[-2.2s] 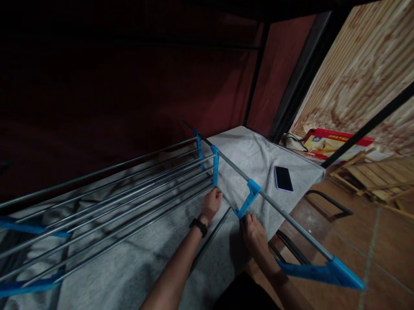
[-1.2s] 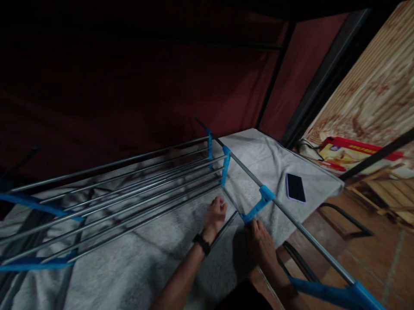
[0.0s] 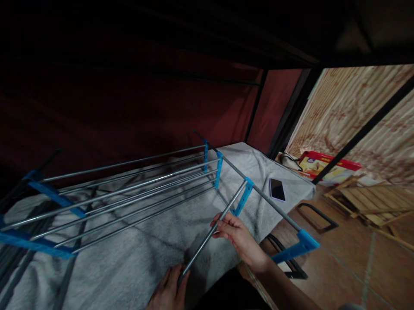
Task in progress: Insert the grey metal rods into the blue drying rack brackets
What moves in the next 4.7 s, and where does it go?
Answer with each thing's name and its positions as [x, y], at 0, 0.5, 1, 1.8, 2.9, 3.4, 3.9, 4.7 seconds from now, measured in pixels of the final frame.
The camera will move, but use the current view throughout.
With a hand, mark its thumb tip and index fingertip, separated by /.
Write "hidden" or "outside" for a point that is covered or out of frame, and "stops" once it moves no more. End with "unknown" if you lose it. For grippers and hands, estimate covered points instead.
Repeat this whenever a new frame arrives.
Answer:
grey metal rod: [201, 248] [209, 236] [203, 222] [165, 255] [176, 185] [169, 223] [168, 245] [158, 279]
right hand: [218, 223]/[215, 223] [227, 207]/[225, 208] [205, 221]/[198, 208] [176, 263]/[170, 261] [161, 224]/[162, 220] [167, 213]/[170, 209] [176, 232]/[176, 229] [186, 252]/[184, 255]

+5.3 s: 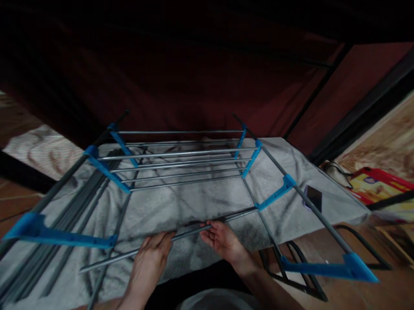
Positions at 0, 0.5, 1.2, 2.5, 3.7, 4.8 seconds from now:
grey metal rod: [178, 237] [192, 234] [192, 234] [183, 237] [170, 130] [191, 199]
left hand: [168, 242]/[175, 235] [171, 245]/[178, 242] [169, 248]/[177, 243] [166, 248]/[168, 241] [162, 240]/[161, 225] [152, 240]/[154, 231]
right hand: [211, 224]/[210, 224] [212, 227]/[210, 226] [210, 229]/[206, 228] [213, 229]/[209, 228] [191, 188]/[188, 185] [212, 175]/[211, 173]

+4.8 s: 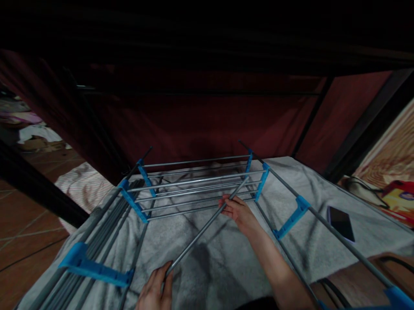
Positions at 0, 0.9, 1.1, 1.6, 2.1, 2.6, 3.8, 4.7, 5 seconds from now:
grey metal rod: [207, 226] [202, 244] [214, 226] [226, 167] [203, 219] [210, 240] [214, 254] stops
left hand: [170, 274]/[171, 263] [177, 266]/[181, 257] [171, 270]/[177, 263] [194, 258]/[192, 242] [196, 268]/[203, 248] [196, 258]/[202, 242] [194, 269]/[201, 259] [192, 268]/[199, 254] [191, 267]/[198, 255]
right hand: [226, 200]/[224, 198] [228, 219]/[229, 220] [229, 209]/[230, 209] [209, 195]/[207, 188] [217, 224]/[209, 219] [221, 240]/[213, 237] [222, 259]/[221, 254] [223, 255]/[220, 251] [224, 254]/[220, 251]

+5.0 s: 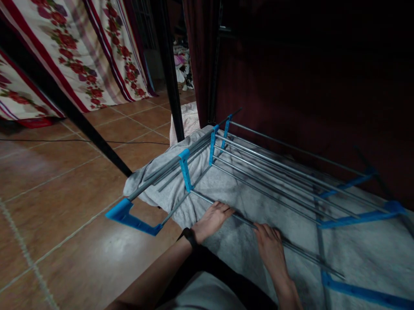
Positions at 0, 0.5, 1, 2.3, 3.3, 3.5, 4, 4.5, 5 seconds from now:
grey metal rod: [251, 224] [243, 216] [240, 219] [237, 221] [241, 226] [241, 228] [243, 237] [243, 234] [241, 233]
left hand: [228, 216]/[237, 214] [227, 211]/[234, 209] [226, 218]/[229, 214] [221, 217]/[226, 214] [221, 219]/[229, 218] [220, 220]/[229, 219] [229, 227]/[231, 227] [224, 223]/[224, 224] [221, 223]/[223, 220]
right hand: [257, 232]/[254, 227] [254, 227]/[253, 225] [255, 231]/[253, 227] [250, 234]/[249, 231] [252, 238]/[248, 233] [252, 238]/[246, 234] [252, 249]/[249, 243] stops

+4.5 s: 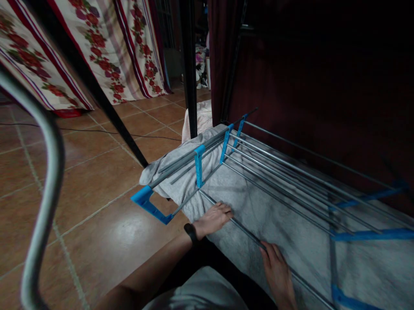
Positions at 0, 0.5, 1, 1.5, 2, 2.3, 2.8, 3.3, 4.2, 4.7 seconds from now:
grey metal rod: [249, 233] [247, 232] [247, 231] [247, 231] [231, 212] [245, 216] [254, 220] [251, 222] [275, 228] [275, 227]
left hand: [231, 220]/[231, 221] [228, 220]/[230, 218] [229, 218]/[230, 217] [237, 227]/[234, 222] [222, 211]/[219, 207] [226, 213]/[223, 208] unknown
right hand: [263, 252]/[260, 244] [261, 251]/[257, 243] [262, 250]/[257, 243] [256, 247]/[254, 239] [297, 254]/[290, 244] [326, 252]/[322, 244] [360, 252]/[359, 256] unknown

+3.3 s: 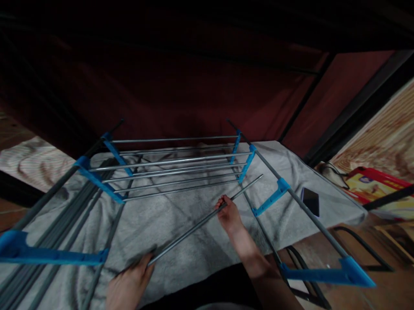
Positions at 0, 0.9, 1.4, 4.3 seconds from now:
grey metal rod: [194, 229] [209, 217] [208, 216] [203, 221]
left hand: [147, 262]/[150, 256] [171, 248]/[171, 243] [174, 245]/[171, 243] [166, 244]/[168, 238]

